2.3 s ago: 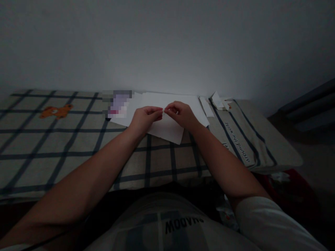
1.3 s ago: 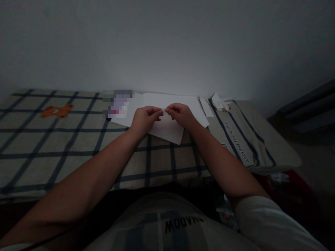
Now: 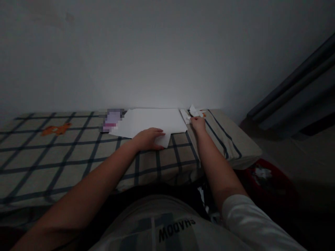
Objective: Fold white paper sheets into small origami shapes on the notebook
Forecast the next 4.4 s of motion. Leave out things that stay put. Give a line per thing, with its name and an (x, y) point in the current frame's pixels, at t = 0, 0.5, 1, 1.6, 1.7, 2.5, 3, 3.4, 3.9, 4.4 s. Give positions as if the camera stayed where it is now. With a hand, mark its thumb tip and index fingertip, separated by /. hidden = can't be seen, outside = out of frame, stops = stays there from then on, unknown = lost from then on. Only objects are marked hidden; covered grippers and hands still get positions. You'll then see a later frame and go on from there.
white lined paper sheets: (144, 128) (141, 124) (150, 119) (146, 121) (145, 121) (154, 122) (154, 123) (155, 126) (155, 136) (150, 127)
left hand: (162, 148)/(165, 134) (158, 136)/(164, 133) (152, 119)/(152, 116) (134, 102)/(144, 110) (138, 108)/(143, 113) (144, 117)/(146, 120) (148, 122)/(146, 121) (142, 123)/(142, 123) (145, 124)/(143, 126) (144, 117)/(145, 117)
right hand: (192, 119)/(190, 121) (185, 116)/(183, 117) (160, 118)/(159, 121) (150, 133)/(152, 137) (145, 138)/(148, 141) (153, 116)/(155, 118) (157, 111)/(157, 110) unknown

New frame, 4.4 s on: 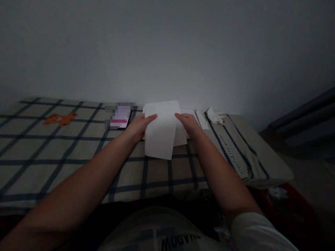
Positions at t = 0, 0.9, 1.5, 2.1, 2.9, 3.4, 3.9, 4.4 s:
left hand: (158, 116)/(159, 116) (156, 115)/(152, 118) (153, 114)/(152, 116) (153, 113)/(153, 115) (154, 114)/(153, 116) (150, 110)/(150, 112) (148, 110)/(148, 109) (155, 113)/(151, 118)
right hand: (174, 114)/(177, 121) (176, 113)/(179, 118) (176, 112)/(180, 123) (176, 112)/(176, 112) (177, 112)/(177, 115) stops

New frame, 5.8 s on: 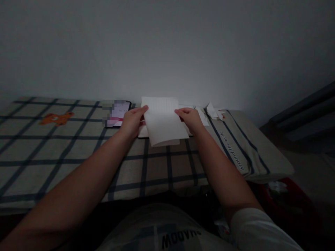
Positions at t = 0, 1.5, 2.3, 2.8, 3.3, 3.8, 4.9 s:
white lined paper sheets: (163, 121) (158, 113) (164, 106) (159, 100) (157, 98) (157, 98) (157, 93)
right hand: (174, 110)/(175, 115) (171, 113)/(173, 116) (177, 108)/(178, 110) (177, 103)/(179, 113) (175, 110)/(175, 113) (174, 112)/(175, 114) (177, 109)/(177, 112)

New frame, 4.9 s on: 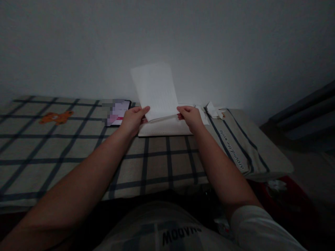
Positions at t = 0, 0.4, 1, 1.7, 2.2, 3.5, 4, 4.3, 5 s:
white lined paper sheets: (157, 92) (160, 93) (166, 91) (161, 95) (165, 105) (165, 120) (164, 125) (166, 129) (166, 131)
left hand: (150, 107)/(146, 113) (152, 110)/(148, 116) (155, 112)/(153, 117) (149, 110)/(151, 110) (152, 116)/(147, 117) (149, 111)/(149, 112) stops

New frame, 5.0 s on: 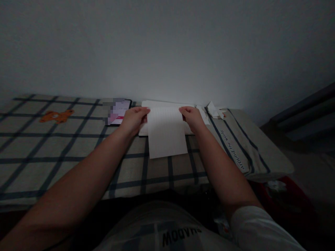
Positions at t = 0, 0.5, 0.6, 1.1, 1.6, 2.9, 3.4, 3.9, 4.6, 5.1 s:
white lined paper sheets: (166, 131) (167, 132) (167, 132) (166, 133) (165, 131) (166, 148) (167, 150) (168, 142) stops
left hand: (150, 111)/(150, 111) (152, 111)/(149, 111) (154, 112)/(150, 115) (153, 112)/(148, 116) (151, 109)/(150, 112) (160, 120)/(159, 125) (162, 122)/(161, 127) (162, 124)/(159, 129) stops
right hand: (179, 109)/(178, 112) (178, 109)/(179, 111) (178, 109)/(179, 111) (177, 110)/(177, 112) (177, 109)/(177, 111) (164, 120)/(166, 123) (164, 119)/(164, 122) (170, 113)/(171, 115) (163, 122)/(163, 122) (166, 121)/(167, 121)

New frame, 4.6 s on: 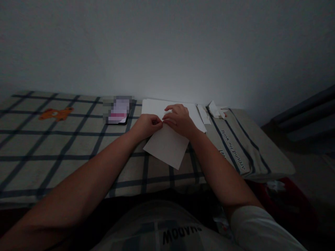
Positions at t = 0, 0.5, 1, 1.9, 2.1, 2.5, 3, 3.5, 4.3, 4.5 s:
white lined paper sheets: (169, 139) (170, 140) (169, 141) (167, 146) (167, 146) (167, 147) (166, 144) (167, 138) stops
right hand: (164, 121)/(164, 121) (167, 120)/(168, 120) (169, 119)/(169, 120) (166, 124)/(165, 124) (166, 123)/(166, 123) (172, 119)/(172, 119) (168, 121)/(166, 120) (173, 118)/(171, 118) (165, 123)/(165, 123) (170, 120)/(169, 121)

